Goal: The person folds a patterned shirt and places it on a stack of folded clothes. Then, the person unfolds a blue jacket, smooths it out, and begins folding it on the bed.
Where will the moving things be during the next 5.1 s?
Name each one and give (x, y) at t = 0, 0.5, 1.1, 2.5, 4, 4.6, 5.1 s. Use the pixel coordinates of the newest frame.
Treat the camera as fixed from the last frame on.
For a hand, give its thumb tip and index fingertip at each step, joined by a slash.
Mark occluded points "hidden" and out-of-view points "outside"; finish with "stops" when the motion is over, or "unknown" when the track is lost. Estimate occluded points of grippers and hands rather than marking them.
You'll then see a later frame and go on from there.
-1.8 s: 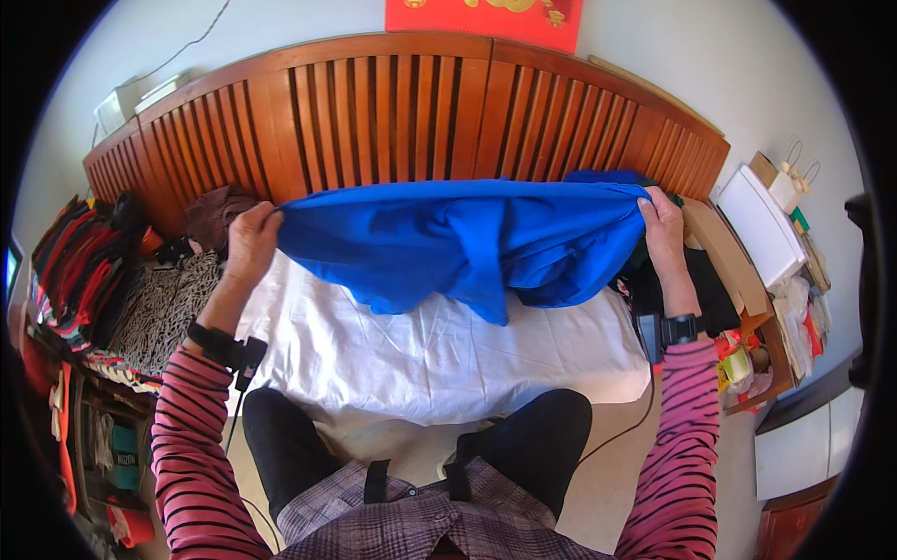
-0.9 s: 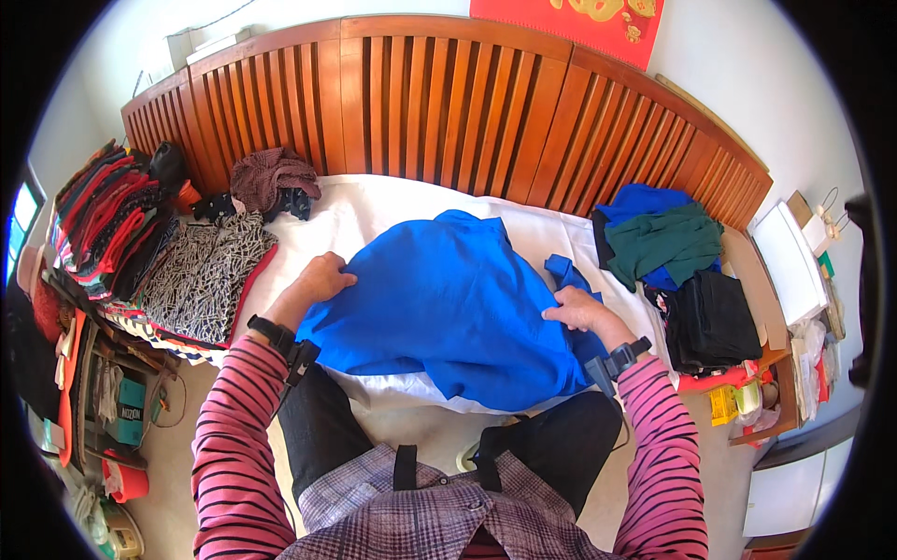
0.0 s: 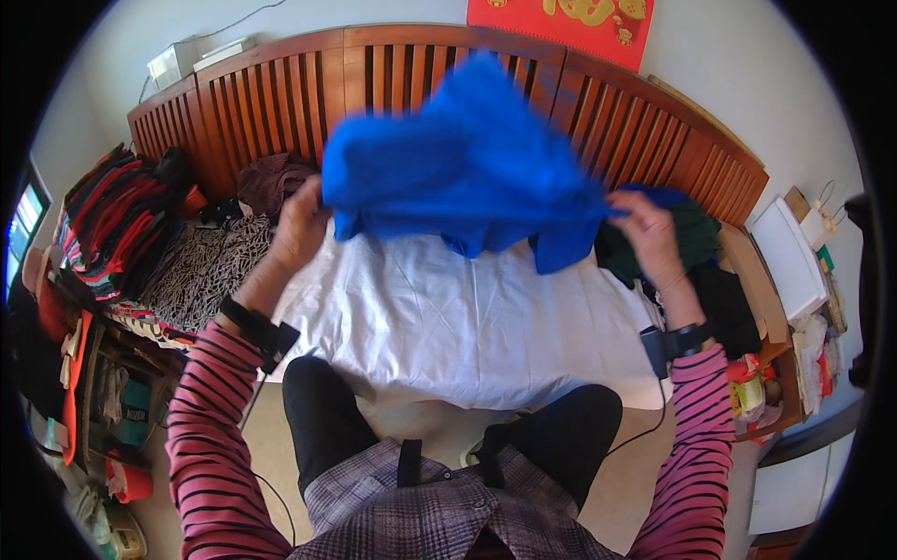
blue zip-up jacket: (465, 175) (455, 275) (445, 287) (449, 295) (446, 300) (443, 281) (450, 288)
left hand: (330, 208)/(338, 189) (363, 286)/(358, 270) (336, 340)/(338, 328) (423, 391)/(424, 377) (421, 372)/(410, 353) (485, 389)/(460, 343) (442, 346)/(445, 333)
right hand: (620, 221)/(612, 204) (532, 312)/(531, 298) (465, 375)/(461, 366) (500, 371)/(494, 360) (523, 360)/(516, 355) (505, 328)/(503, 324) (507, 316)/(506, 303)

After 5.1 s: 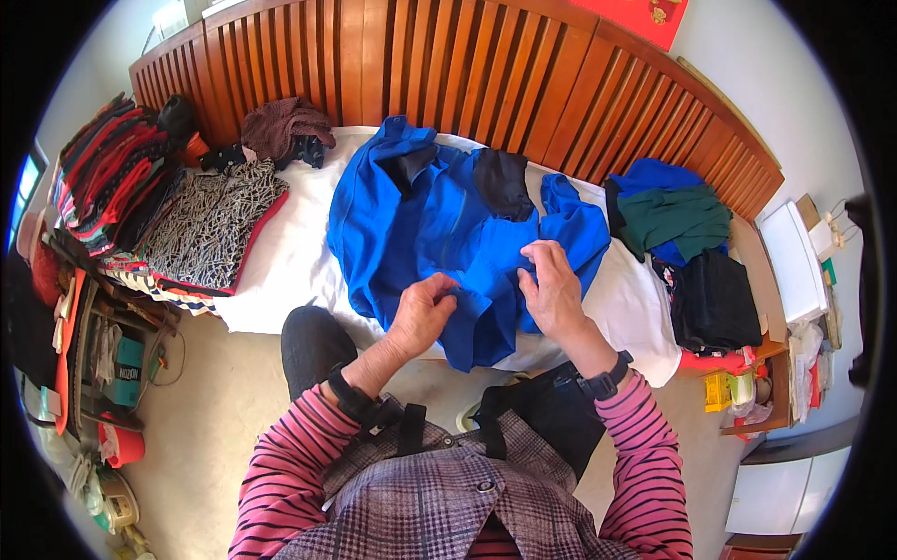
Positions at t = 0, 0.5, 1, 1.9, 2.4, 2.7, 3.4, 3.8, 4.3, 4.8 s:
blue zip-up jacket: (462, 241) (463, 239) (458, 241) (457, 238) (468, 230) (467, 233) (467, 241) (474, 232) (485, 231) (480, 242)
left hand: (451, 300)/(455, 287) (446, 283)/(456, 282) (458, 310)/(461, 300) (459, 306)/(465, 290) (461, 301)/(472, 275) (463, 305)/(473, 285) (462, 276)/(471, 282) (478, 282)/(484, 274) (481, 261)/(479, 253) (435, 257)/(440, 249)
right hand: (523, 273)/(523, 260) (479, 310)/(476, 286) (465, 318)/(472, 299) (471, 306)/(463, 309) (463, 288)/(458, 284) (465, 303)/(457, 302) (471, 304)/(466, 318) (472, 299)/(463, 313) (456, 301)/(441, 310) (495, 286)/(477, 290)

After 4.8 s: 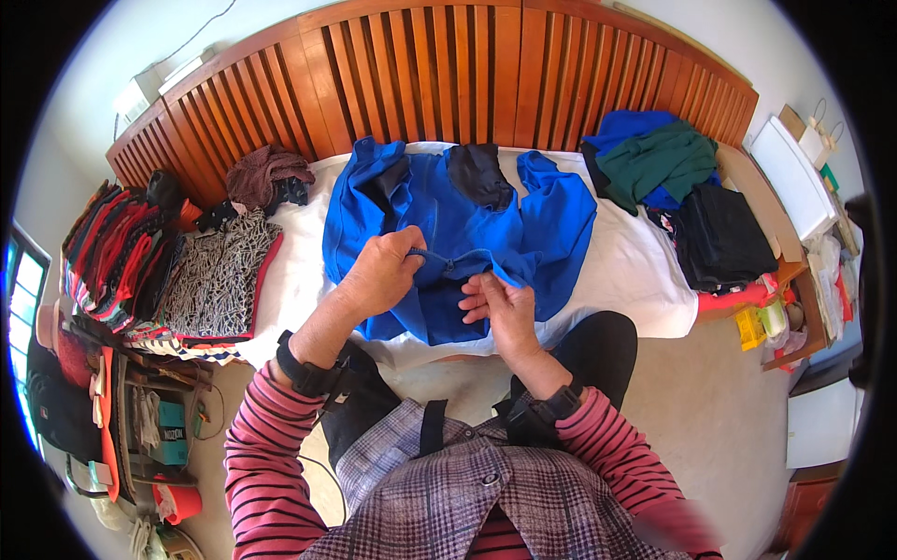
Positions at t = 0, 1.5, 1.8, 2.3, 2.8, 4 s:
blue zip-up jacket: (457, 235) (466, 225) (464, 227) (465, 227) (464, 234) (440, 251)
left hand: (418, 260)/(421, 251) (433, 243)/(439, 224) (436, 252)/(437, 231) (450, 252)/(451, 236) (471, 300)/(471, 287) (390, 307)/(381, 286)
right hand: (482, 273)/(468, 281) (448, 260)/(446, 243) (448, 264)/(440, 265) (459, 253)/(438, 264) (453, 254)/(443, 248) (442, 206)/(440, 216)

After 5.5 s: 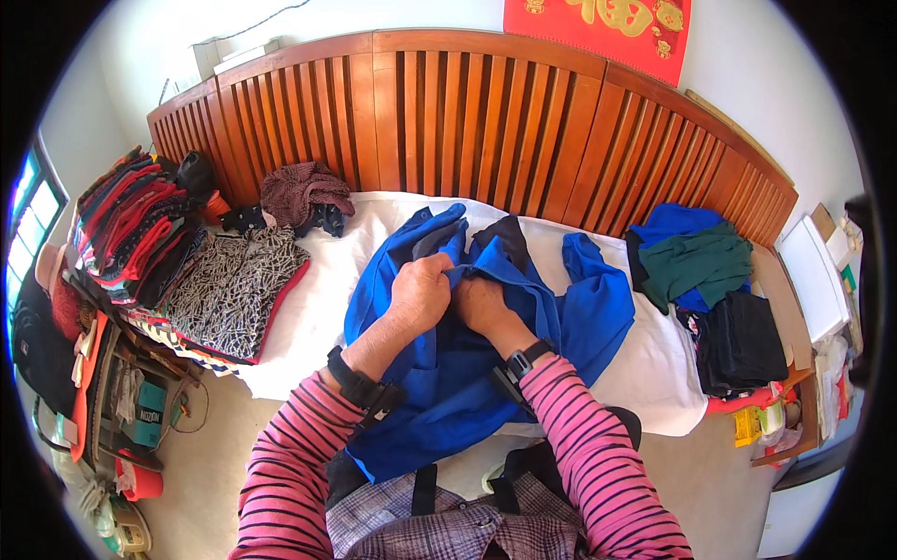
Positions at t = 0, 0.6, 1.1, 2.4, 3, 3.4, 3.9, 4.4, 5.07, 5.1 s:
blue zip-up jacket: (474, 336) (475, 340) (482, 340) (466, 341) (463, 351) (465, 350) (478, 348) (470, 346) stops
left hand: (436, 273)/(448, 268) (421, 311)/(430, 300) (459, 333)/(461, 325) (384, 327)/(389, 306) (460, 361)/(436, 341) (449, 321)/(449, 319) (520, 314)/(531, 301) (463, 381)/(451, 357) (445, 388)/(451, 369) (445, 389)/(451, 370)
right hand: (463, 291)/(456, 281) (502, 265)/(501, 255) (467, 309)/(468, 296) (484, 315)/(478, 304) (463, 356)/(457, 349) (463, 372)/(452, 361) (466, 369)/(459, 365) (465, 366)/(462, 362) (467, 329)/(472, 328) (468, 328)/(471, 327)

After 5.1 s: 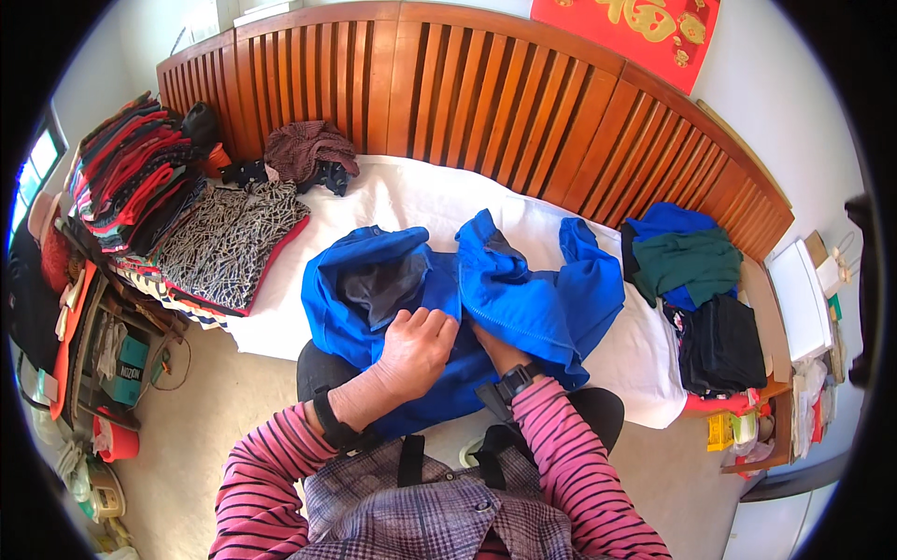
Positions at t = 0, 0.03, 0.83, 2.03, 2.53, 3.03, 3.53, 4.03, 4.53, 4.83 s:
left hand: (439, 349)/(447, 331) (439, 350)/(447, 331) (285, 233)/(291, 232) (309, 257)/(312, 262) (278, 236)/(274, 239) (408, 335)/(416, 299) (418, 338)/(419, 300) (413, 354)/(400, 295) stops
right hand: (463, 295)/(467, 295) (463, 295)/(467, 294) (556, 220)/(543, 225) (589, 300)/(594, 298) (648, 324)/(649, 318) (520, 343)/(507, 319) (490, 340)/(480, 325) (463, 308)/(460, 301) (456, 300)/(459, 297) (471, 298)/(478, 296)

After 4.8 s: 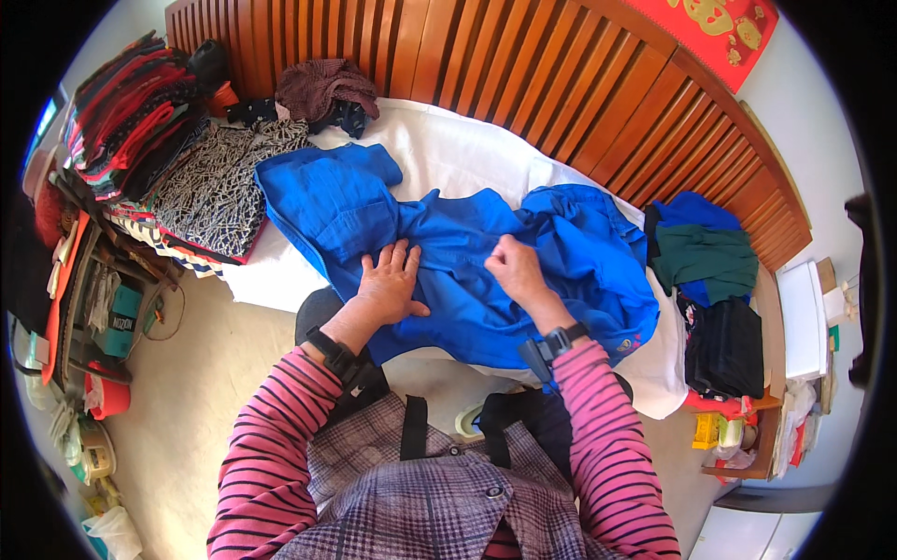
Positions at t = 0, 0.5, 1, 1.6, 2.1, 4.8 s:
blue zip-up jacket: (460, 266) (460, 266) (460, 266) (463, 287) (455, 300) (542, 308)
left hand: (424, 313)/(414, 247) (404, 294)/(398, 258) (320, 252)/(293, 255) (327, 227)/(340, 229) (288, 260)/(297, 250) (517, 271)/(500, 257)
right hand: (489, 260)/(497, 259) (509, 418)/(514, 410) (472, 319)/(468, 290) (472, 408)/(459, 403) (464, 430)/(450, 427) unknown

